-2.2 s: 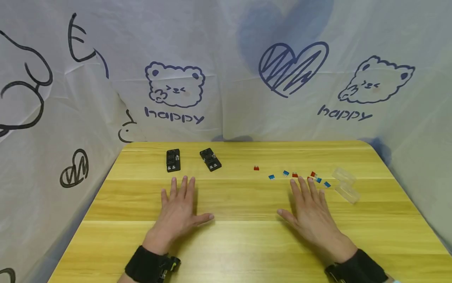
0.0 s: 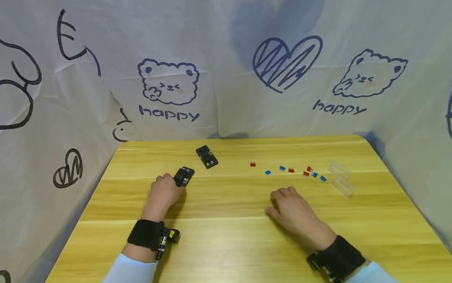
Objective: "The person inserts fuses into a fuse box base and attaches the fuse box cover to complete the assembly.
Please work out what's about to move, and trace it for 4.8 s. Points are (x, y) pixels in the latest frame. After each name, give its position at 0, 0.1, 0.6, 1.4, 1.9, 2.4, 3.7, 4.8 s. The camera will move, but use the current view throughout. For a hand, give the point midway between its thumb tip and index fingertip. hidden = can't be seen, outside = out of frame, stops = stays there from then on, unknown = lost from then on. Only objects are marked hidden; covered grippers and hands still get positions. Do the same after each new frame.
black fuse box base: (183, 178) (188, 181) (226, 199) (245, 206) stops
blue blade fuse: (268, 172) (268, 172) (268, 172) (268, 172) (268, 172) (268, 172) (264, 175) (239, 196)
left hand: (178, 182) (182, 186) (217, 198) (235, 204) stops
right hand: (266, 199) (264, 199) (263, 199) (253, 203) (259, 190) (264, 171) (260, 174) (239, 194)

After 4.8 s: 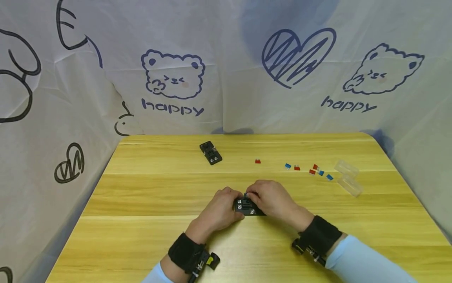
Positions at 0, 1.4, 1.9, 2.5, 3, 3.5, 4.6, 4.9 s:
right hand: (244, 192) (243, 195) (244, 195) (244, 196) (244, 196) (244, 196) (281, 169) (284, 164)

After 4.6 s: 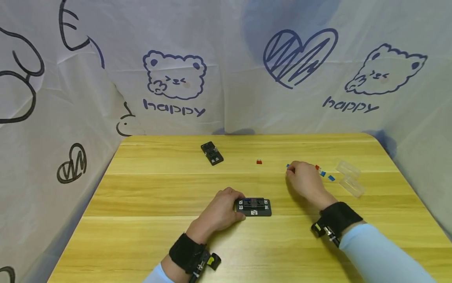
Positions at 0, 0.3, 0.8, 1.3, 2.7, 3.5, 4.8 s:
blue blade fuse: (288, 166) (290, 166) (290, 166) (289, 167) (274, 175) (252, 199) (249, 203)
right hand: (283, 169) (285, 165) (283, 164) (282, 167) (270, 173) (249, 197) (246, 200)

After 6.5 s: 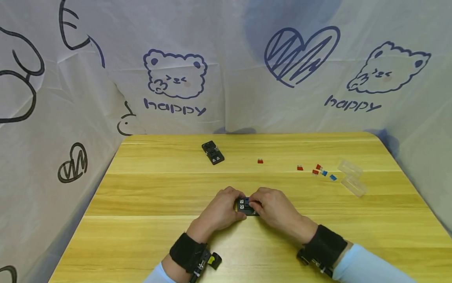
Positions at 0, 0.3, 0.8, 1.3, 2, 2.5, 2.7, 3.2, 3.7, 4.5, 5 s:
red blade fuse: (299, 168) (299, 168) (299, 168) (299, 168) (299, 168) (299, 168) (299, 168) (300, 169) (299, 172) (299, 171) (277, 175)
right hand: (247, 200) (247, 200) (247, 201) (248, 200) (274, 182) (296, 171) (298, 169) (295, 169) (293, 174) (294, 171) (274, 175)

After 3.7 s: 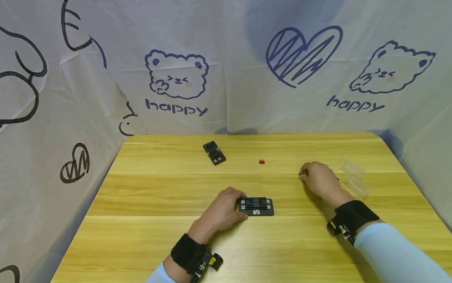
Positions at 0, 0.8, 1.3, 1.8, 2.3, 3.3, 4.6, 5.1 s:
red blade fuse: (301, 173) (301, 172) (279, 176) (267, 187) (262, 195) (262, 198) stops
right hand: (295, 174) (296, 172) (275, 176) (264, 185) (260, 192) (259, 195) stops

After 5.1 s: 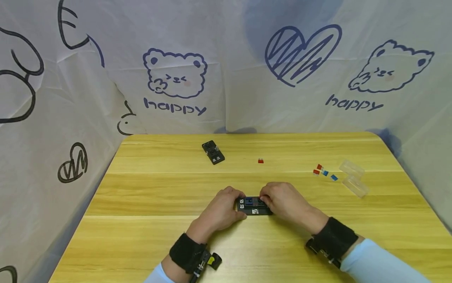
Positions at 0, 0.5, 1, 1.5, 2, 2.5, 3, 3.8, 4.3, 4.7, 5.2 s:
red blade fuse: (261, 161) (261, 161) (261, 161) (261, 161) (261, 161) (261, 161) (261, 161) (272, 171) (275, 168) (278, 166) (271, 178)
right hand: (258, 196) (258, 196) (258, 195) (260, 195) (267, 181) (265, 167) (259, 161) (268, 171) (270, 168) (272, 167) (268, 177)

